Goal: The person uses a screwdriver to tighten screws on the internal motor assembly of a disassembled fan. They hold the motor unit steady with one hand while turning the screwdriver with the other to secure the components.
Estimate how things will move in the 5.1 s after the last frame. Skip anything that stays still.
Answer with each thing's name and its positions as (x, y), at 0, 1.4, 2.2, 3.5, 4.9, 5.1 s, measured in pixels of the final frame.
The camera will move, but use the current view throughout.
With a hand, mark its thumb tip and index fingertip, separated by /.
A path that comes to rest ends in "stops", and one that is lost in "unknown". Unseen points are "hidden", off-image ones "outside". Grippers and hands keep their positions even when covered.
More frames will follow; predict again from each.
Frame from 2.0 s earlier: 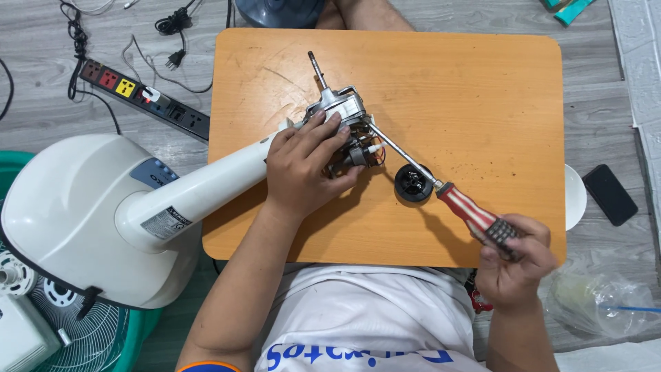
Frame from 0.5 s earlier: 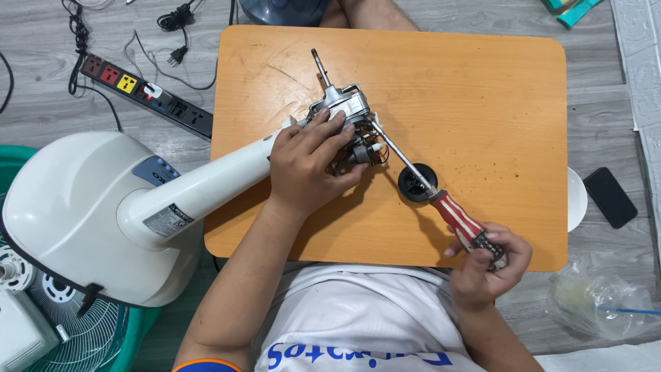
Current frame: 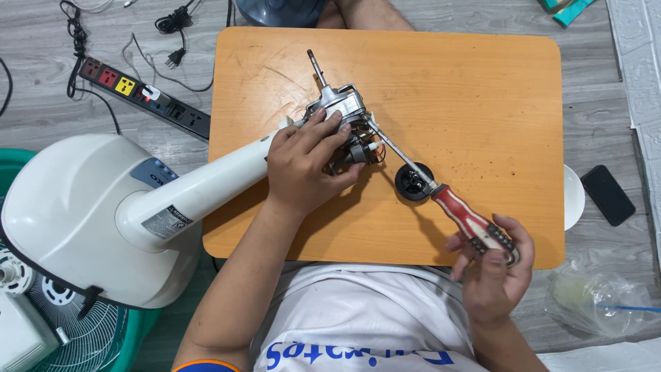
screwdriver with red and white striped handle: (441, 192) (426, 247) (412, 242) (409, 248) stops
left hand: (352, 156)/(348, 129) (320, 180)/(310, 155) (341, 173)/(332, 146) stops
right hand: (498, 251)/(498, 217) (475, 284)/(457, 256) (445, 293)/(447, 261) (434, 297)/(445, 269) stops

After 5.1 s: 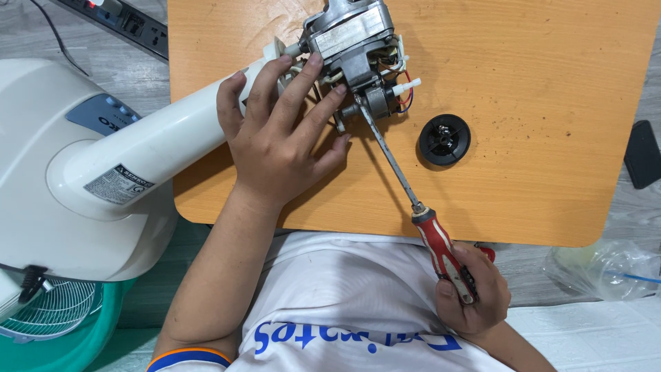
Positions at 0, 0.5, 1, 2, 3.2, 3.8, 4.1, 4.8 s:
screwdriver with red and white striped handle: (423, 216) (426, 217) (425, 215) (426, 210) (442, 199) (433, 204) (444, 196) (441, 199)
left hand: (343, 118)/(340, 83) (344, 118)/(340, 83) (347, 116)/(343, 83) (349, 115)/(342, 82) (351, 124)/(355, 72) (349, 126)/(357, 74) (352, 125)/(357, 79) (353, 124)/(342, 70)
right hand: (441, 275)/(462, 248) (444, 276)/(465, 247) (440, 275)/(464, 248) (433, 273)/(447, 295) (503, 284)/(524, 282) (447, 258)/(461, 286) (477, 270)/(499, 270) (464, 254)/(508, 286)

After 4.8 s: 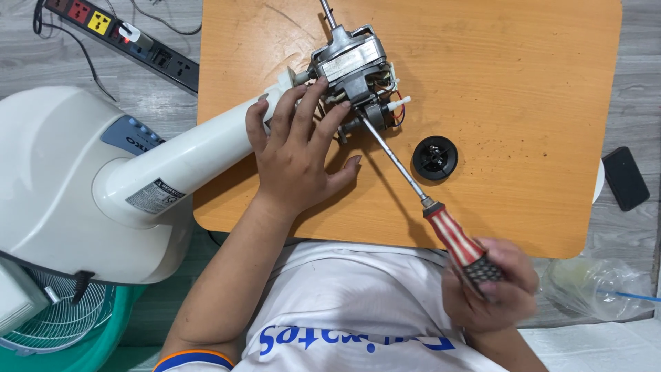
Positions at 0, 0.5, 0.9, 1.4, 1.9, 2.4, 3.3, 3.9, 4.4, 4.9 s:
left hand: (355, 145)/(346, 100) (352, 144)/(360, 100) (351, 145)/(357, 104) (353, 145)/(360, 100) (354, 144)/(360, 100) (354, 146)/(354, 106) (352, 148)/(352, 110) (352, 147)/(357, 101) (353, 148)/(349, 113) (356, 143)/(363, 96)
right hand: (455, 258)/(493, 281) (431, 278)/(464, 282) (444, 274)/(477, 268) (478, 277)/(493, 253) (462, 262)/(479, 263) (441, 268)/(471, 264) (445, 259)/(465, 278) (467, 271)/(486, 248) (446, 255)/(484, 239) (428, 258)/(444, 262)

